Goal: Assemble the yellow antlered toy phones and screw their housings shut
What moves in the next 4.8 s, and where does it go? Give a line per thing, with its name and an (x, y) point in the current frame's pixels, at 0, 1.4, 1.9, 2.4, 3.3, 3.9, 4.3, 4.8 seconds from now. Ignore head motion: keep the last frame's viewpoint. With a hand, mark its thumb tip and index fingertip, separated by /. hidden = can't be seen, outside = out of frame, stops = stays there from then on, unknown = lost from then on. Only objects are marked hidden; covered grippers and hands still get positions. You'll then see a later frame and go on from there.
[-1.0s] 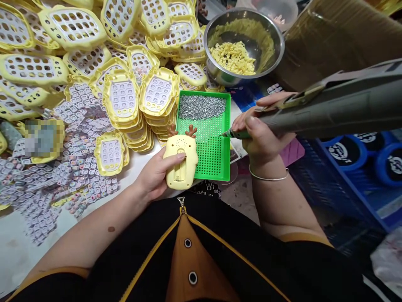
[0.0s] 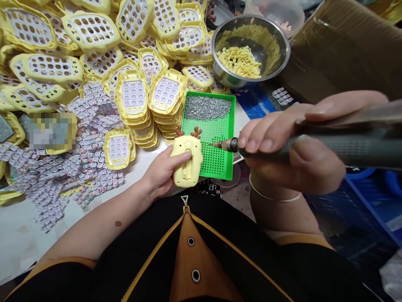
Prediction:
yellow antlered toy phone: (187, 160) (188, 163) (189, 165) (190, 166) (190, 164) (190, 165) (189, 165) (189, 169)
grey electric screwdriver: (327, 141) (338, 137) hidden hidden (324, 114) (334, 110) hidden (310, 110)
left hand: (196, 154)/(193, 143) (197, 158)/(198, 146) (199, 159)/(199, 148) (203, 159)/(202, 151) (199, 158)/(200, 149) (201, 157)/(200, 148) (201, 160)/(200, 150) (202, 161)/(200, 157)
right hand: (296, 144)/(312, 136) (306, 138)/(329, 121) (260, 150)/(276, 142) (235, 173)/(250, 153) (239, 124)/(248, 112) (245, 121)/(252, 110) unknown

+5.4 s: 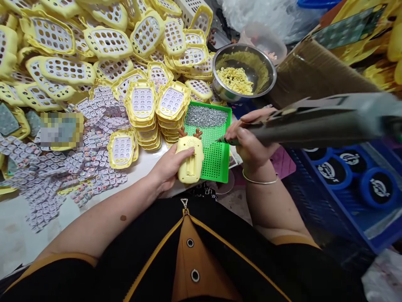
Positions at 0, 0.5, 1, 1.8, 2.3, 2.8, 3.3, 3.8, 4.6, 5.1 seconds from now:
yellow antlered toy phone: (190, 159) (190, 158) (189, 156) (189, 158) (189, 158) (188, 158) (187, 154) (187, 153) (187, 153) (156, 149)
grey electric screwdriver: (311, 124) (295, 124) (318, 151) (307, 199) (320, 141) (294, 120) (311, 128) (308, 213) (297, 196) hidden
left hand: (196, 149)/(195, 143) (196, 147)/(192, 140) (194, 147)/(192, 139) (195, 146)/(191, 140) (194, 147)/(192, 140) (197, 150)/(192, 141) (197, 154)/(188, 137) (199, 154)/(189, 141) (192, 142)/(188, 140) (149, 142)/(160, 132)
right hand: (239, 130)/(246, 120) (235, 130)/(238, 120) (268, 150)/(271, 141) (228, 207)/(237, 206) (249, 144)/(254, 134) (231, 129)/(236, 120) (245, 130)/(251, 123) (237, 215)/(251, 207) (202, 206)/(214, 204) unknown

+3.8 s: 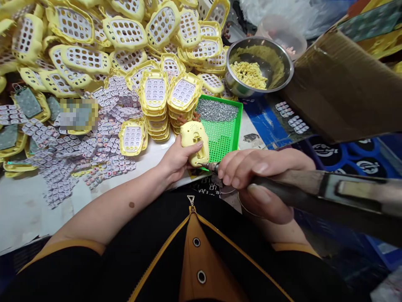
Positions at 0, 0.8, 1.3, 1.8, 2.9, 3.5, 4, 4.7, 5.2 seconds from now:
yellow antlered toy phone: (195, 143) (195, 143) (166, 136) (130, 187) hidden hidden hidden hidden hidden
grey electric screwdriver: (320, 193) (307, 179) hidden hidden hidden hidden (226, 179) stops
yellow antlered housing with circuit board: hidden hidden hidden hidden hidden (73, 212) (97, 204) (86, 197) (85, 213)
yellow front housing with keypad: (133, 138) (133, 138) (133, 138) (133, 138) (133, 138) (133, 138) (133, 138) (136, 165) (134, 186)
left hand: (207, 144)/(197, 132) (201, 132)/(197, 130) (161, 126)/(170, 120) (121, 206)/(134, 170) outside (59, 230)/(69, 209) (78, 212)/(113, 196) (48, 203)/(101, 178) (41, 218)/(103, 193)
right hand: (247, 193)/(263, 179) (211, 185)/(223, 183) unknown

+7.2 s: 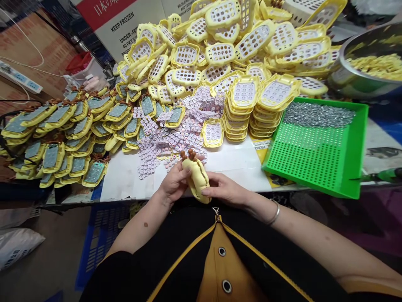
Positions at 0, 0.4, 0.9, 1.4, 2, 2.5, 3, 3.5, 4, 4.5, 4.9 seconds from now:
yellow antlered housing with circuit board: (197, 179) (197, 175) (203, 175) (207, 173) (212, 177) (207, 172) (211, 169) (216, 165) (203, 166) (207, 162) (197, 155)
yellow front housing with keypad: (202, 178) (201, 184) (204, 179) (207, 170) (210, 175) (207, 172) (211, 168) (217, 165) (203, 166) (207, 161) (196, 155)
left hand: (196, 168)/(202, 159) (206, 170)/(203, 160) (207, 177)/(203, 165) (218, 175)/(213, 163) (222, 182)/(224, 174) (212, 177)/(214, 165) (215, 175)/(215, 163) (209, 175)/(214, 165) (209, 175)/(207, 165) (205, 171)/(199, 161) (195, 157)/(197, 151)
right hand: (200, 192)/(189, 185) (196, 183)/(201, 183) (205, 185)/(204, 178) (214, 176)/(208, 169) (216, 165)/(217, 170) (209, 168)/(213, 165) (214, 163)/(218, 163) (213, 165)/(222, 165) (209, 165)/(213, 162) (211, 162)/(211, 155) (203, 174)/(202, 160)

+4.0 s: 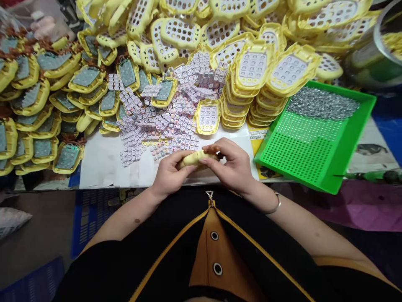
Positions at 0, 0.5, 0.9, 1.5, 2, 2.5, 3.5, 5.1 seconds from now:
yellow antlered housing with circuit board: (193, 159) (198, 154) (187, 146) (187, 158) (186, 157) (207, 161) (207, 159) (234, 144)
yellow front housing with keypad: (193, 155) (201, 151) (190, 142) (190, 154) (189, 153) (207, 159) (206, 157) hidden
left hand: (199, 167)/(198, 156) (196, 164)/(189, 151) (185, 150)/(188, 139) (191, 167)/(198, 151) (178, 154)/(198, 141) (208, 172)/(203, 161) (199, 166)/(201, 155) (247, 160)/(241, 136)
right hand: (200, 159)/(205, 154) (203, 158)/(204, 147) (193, 168)/(192, 150) (187, 171)/(190, 148) (190, 176)/(189, 148) (214, 166)/(211, 147) (213, 161)/(214, 153) unknown

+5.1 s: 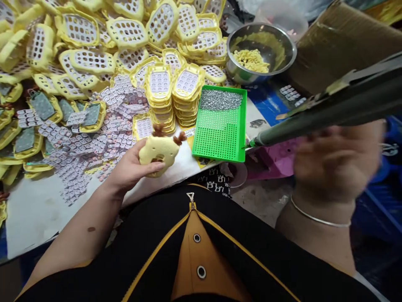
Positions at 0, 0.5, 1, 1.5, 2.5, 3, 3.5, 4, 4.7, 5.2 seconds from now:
grey electric screwdriver: (330, 107) (337, 88) (312, 79) (306, 74) (308, 65) (317, 80) (314, 71) (309, 76) (309, 58) (300, 57)
yellow antlered housing with circuit board: (159, 154) (203, 145) (204, 138) (202, 139) (205, 140) (204, 141) (205, 141) (205, 142) stops
left hand: (168, 164)/(167, 145) (214, 145)/(210, 137) (213, 137)/(211, 133) (208, 131)/(209, 130) (217, 132)/(213, 127) (214, 132)/(213, 128) (216, 132)/(213, 127) (216, 132)/(213, 128) (218, 134)/(215, 130) (218, 135)/(215, 133)

